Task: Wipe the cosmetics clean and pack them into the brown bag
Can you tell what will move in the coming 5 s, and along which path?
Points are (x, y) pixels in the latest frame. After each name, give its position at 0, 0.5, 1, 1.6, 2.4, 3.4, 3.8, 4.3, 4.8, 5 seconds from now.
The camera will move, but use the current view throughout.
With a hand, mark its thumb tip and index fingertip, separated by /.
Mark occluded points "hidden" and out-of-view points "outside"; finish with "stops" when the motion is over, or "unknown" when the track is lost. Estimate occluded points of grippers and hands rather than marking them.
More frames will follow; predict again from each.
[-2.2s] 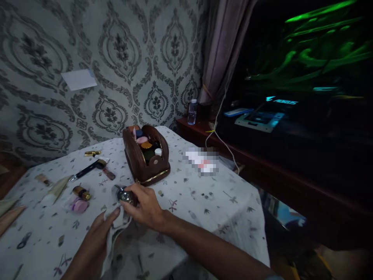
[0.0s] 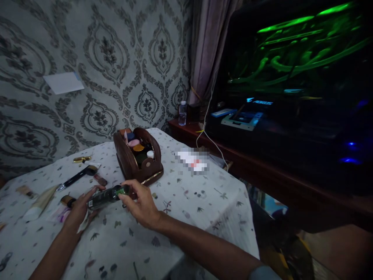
dark green bottle: (109, 197) (105, 199) (97, 204) (93, 201) (106, 183) (109, 199) (113, 196) (155, 127) (131, 135) (127, 138)
white wipe: hidden (84, 216) (87, 215) (94, 215) (103, 215) (85, 199) (99, 197) hidden hidden hidden
right hand: (119, 195)/(120, 188) (114, 203)/(115, 192) (112, 215)/(112, 202) (108, 220)/(116, 208) (109, 202)/(118, 203) (115, 204)/(121, 203) (119, 198)/(118, 196) (169, 119)/(168, 121) (130, 134)/(127, 131) (128, 140)/(125, 136)

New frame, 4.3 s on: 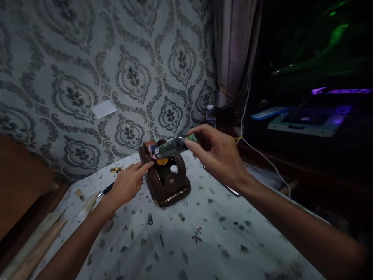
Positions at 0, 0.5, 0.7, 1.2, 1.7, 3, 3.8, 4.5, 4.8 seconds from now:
dark green bottle: (173, 146) (154, 150) (150, 153) (154, 156) stops
right hand: (187, 139)/(187, 139) (152, 150)/(149, 147) (151, 155)/(148, 151) (150, 146)/(151, 150) (153, 159)/(150, 155) (154, 160)/(151, 154) (153, 151)/(149, 153) (155, 152)/(154, 152) (150, 147)/(151, 149)

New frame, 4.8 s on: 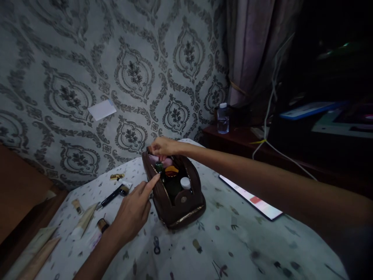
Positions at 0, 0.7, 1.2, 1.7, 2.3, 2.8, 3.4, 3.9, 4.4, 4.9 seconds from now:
white wipe: hidden hidden hidden hidden hidden hidden (139, 256) (148, 253) (121, 255) (98, 253)
black tube with silver cap: (110, 198) (110, 198) (110, 198) (110, 198) (110, 198) (114, 195) (153, 232) (155, 241) (141, 246) (130, 259)
left hand: (145, 200)/(158, 174) (145, 200)/(157, 174) (145, 200)/(157, 174) (144, 201)/(155, 173) (110, 215)/(118, 198) (108, 202)/(110, 200) (128, 269)/(145, 236) (149, 259)/(147, 230) (126, 248)/(129, 229) (105, 238)/(110, 252)
right hand: (154, 154)/(155, 157) (156, 158)/(153, 160) (153, 156)/(155, 161) (154, 153)/(153, 156) (130, 208)/(128, 214) (142, 270)/(135, 272) (143, 241)/(148, 242) (151, 258)/(146, 250) (141, 260)/(147, 245) (139, 276)/(141, 264)

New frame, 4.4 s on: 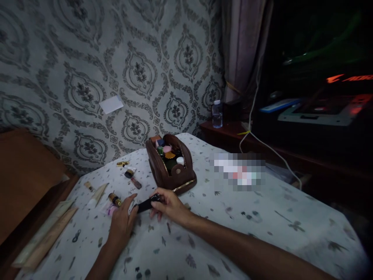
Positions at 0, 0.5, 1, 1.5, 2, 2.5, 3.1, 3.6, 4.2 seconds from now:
white wipe: (132, 210) (116, 205) (116, 203) (118, 203) (122, 203) (124, 210) (127, 219) (142, 225) (134, 219)
black tube with silver cap: (146, 205) (139, 211) (141, 214) (137, 217) (134, 214) (141, 196) (137, 214) (135, 251) (143, 225)
left hand: (136, 205)/(137, 195) (121, 195)/(124, 208) (113, 197)/(117, 191) (114, 196)/(118, 190) (115, 196)/(123, 191) unknown
right hand: (148, 203)/(152, 201) (146, 216)/(147, 212) (143, 222)/(151, 222) (139, 228)/(147, 226) (137, 232)/(147, 229) (141, 217)/(147, 214) (144, 243)/(144, 227) (139, 217)/(141, 216) (143, 204)/(155, 208)

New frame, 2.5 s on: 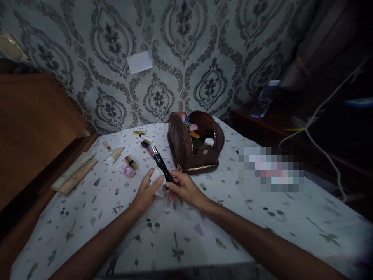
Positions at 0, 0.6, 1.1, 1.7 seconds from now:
white wipe: (145, 173) (147, 181) (163, 191) (154, 183)
black tube with silver cap: (161, 166) (155, 180) (153, 209) (162, 191)
right hand: (162, 184)/(165, 182) (158, 204)/(160, 192) (163, 183)/(161, 182) (169, 173)/(177, 180)

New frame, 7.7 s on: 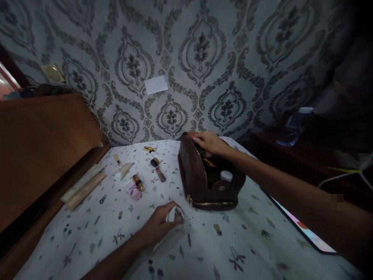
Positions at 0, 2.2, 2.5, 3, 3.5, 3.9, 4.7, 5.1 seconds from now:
white wipe: (172, 215) hidden (143, 212) (137, 219) (140, 213) (150, 215) (157, 237) (158, 226)
makeup brush with pale wooden handle: (118, 159) (154, 206) (159, 203) (160, 205) (160, 202) (163, 201) (158, 201) (162, 201)
right hand: (194, 138)/(192, 143) (162, 210)/(165, 193) (170, 209)/(171, 214) (165, 213)/(165, 213) (163, 214)/(163, 213) (164, 215)/(162, 211) (158, 228)/(164, 233) (164, 223)/(162, 222)

